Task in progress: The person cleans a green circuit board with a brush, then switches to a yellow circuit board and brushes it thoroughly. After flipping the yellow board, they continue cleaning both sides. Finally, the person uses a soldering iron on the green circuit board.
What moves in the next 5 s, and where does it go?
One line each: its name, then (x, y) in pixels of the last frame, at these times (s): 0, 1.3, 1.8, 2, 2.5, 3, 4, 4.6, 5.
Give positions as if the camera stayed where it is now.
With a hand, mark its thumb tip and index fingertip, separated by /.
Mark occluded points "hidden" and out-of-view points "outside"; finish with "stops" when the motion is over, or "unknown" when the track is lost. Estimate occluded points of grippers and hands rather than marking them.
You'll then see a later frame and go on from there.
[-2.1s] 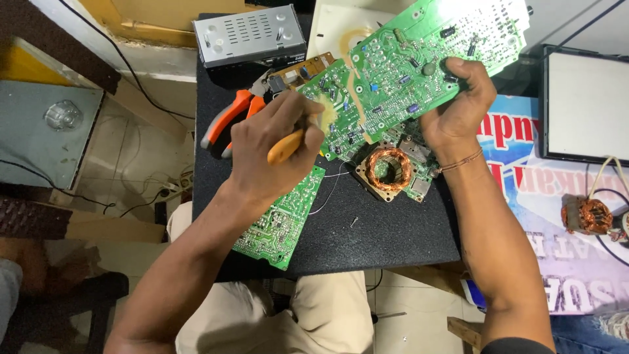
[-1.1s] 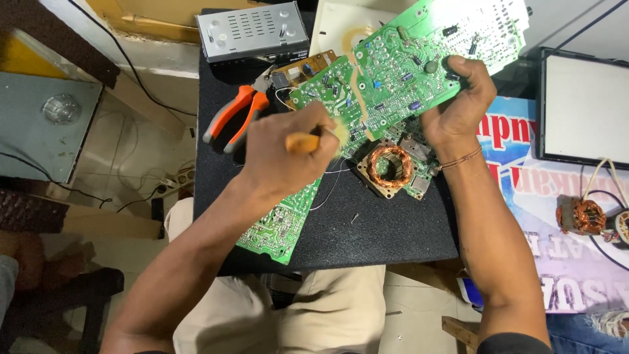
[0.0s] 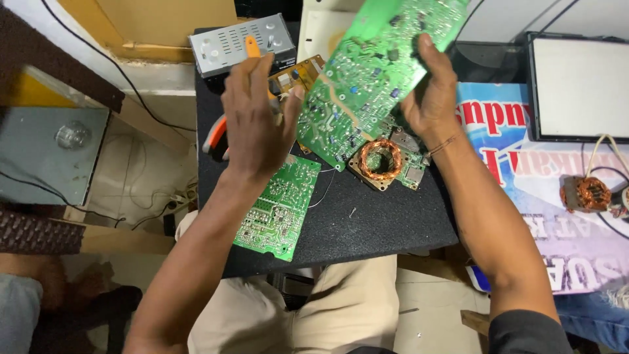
large green circuit board: (378, 69) (315, 59) (315, 78) (315, 78) (317, 79) (317, 84) (310, 87) stops
orange-handled brush: (259, 69) (250, 79) (237, 80) (236, 80) (237, 79) (237, 80) (232, 78) stops
orange and black soldering iron: hidden (407, 58) (413, 55) (430, 35) (439, 16) (403, 48) (399, 74) stops
left hand: (296, 87)/(271, 59) (276, 83)/(279, 90) (281, 90)/(272, 93) (282, 91)/(268, 93) (281, 91)/(265, 73) (283, 96)/(267, 73) (273, 89)/(272, 73) (266, 85)/(272, 73) (268, 86)/(272, 75)
right hand: (418, 45)/(412, 37) (408, 75)/(438, 46) (436, 72)/(436, 70) (452, 59)/(450, 54) (433, 48)/(449, 25) (408, 75)/(414, 49) (406, 85)/(395, 62) (402, 85)/(407, 67) (401, 83)/(406, 68)

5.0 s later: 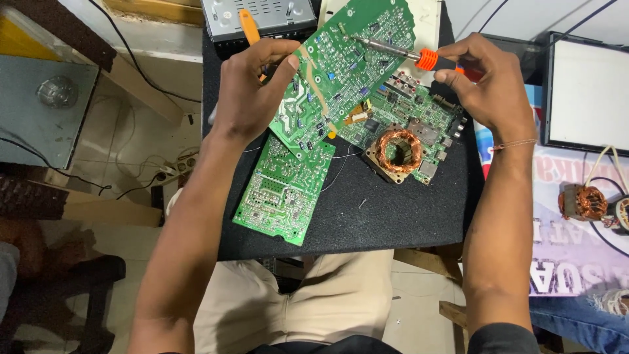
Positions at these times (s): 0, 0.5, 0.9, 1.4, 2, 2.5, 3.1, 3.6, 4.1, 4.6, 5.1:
left hand: (295, 60)/(300, 48) (296, 60)/(301, 47) (296, 60)/(301, 49) (297, 62)/(301, 50) (302, 62)/(303, 46) (305, 69)/(305, 47) stops
right hand: (434, 73)/(441, 58) (433, 66)/(435, 55) (435, 63)/(435, 54) (433, 65)/(433, 55) (435, 64)/(435, 54) (435, 59)/(435, 52) (440, 61)/(439, 51) (438, 58)/(440, 51) (439, 61)/(437, 54) (440, 62)/(435, 54) (438, 56)/(437, 52)

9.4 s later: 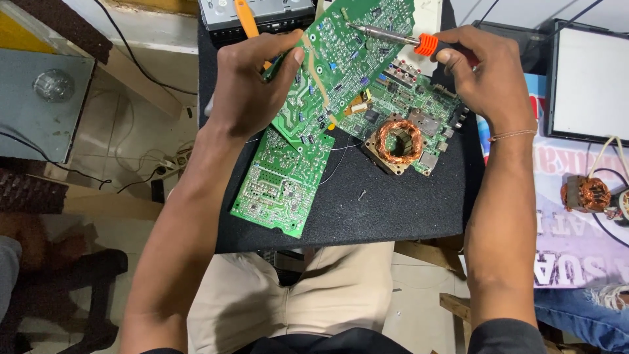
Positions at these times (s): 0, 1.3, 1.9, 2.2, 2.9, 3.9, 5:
large green circuit board: (342, 56) (344, 55) (344, 55) (345, 56) (350, 62) (351, 66) (351, 68)
left hand: (300, 54)/(301, 33) (307, 57)/(309, 34) (307, 59)/(307, 33) (306, 57)/(308, 34) (312, 61)/(314, 42) (306, 64)/(307, 42) (304, 61)/(307, 43)
right hand: (446, 53)/(434, 42) (442, 46)/(441, 38) (440, 44)/(446, 38) (437, 45)/(443, 38) (433, 46)/(434, 39) (439, 55)/(445, 43) (441, 57)/(448, 47)

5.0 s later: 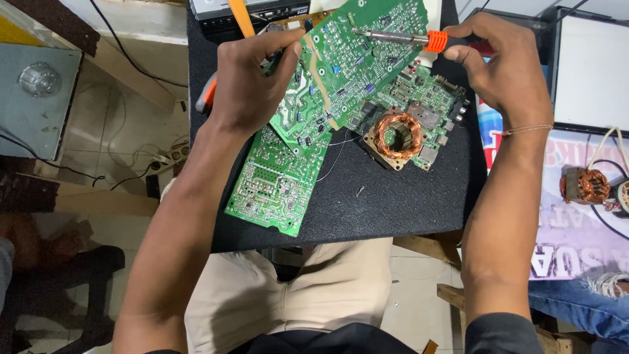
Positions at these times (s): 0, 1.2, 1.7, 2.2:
right hand: (442, 47)/(449, 36) (445, 44)/(449, 36) (446, 40)/(448, 28) (454, 38)/(456, 27)

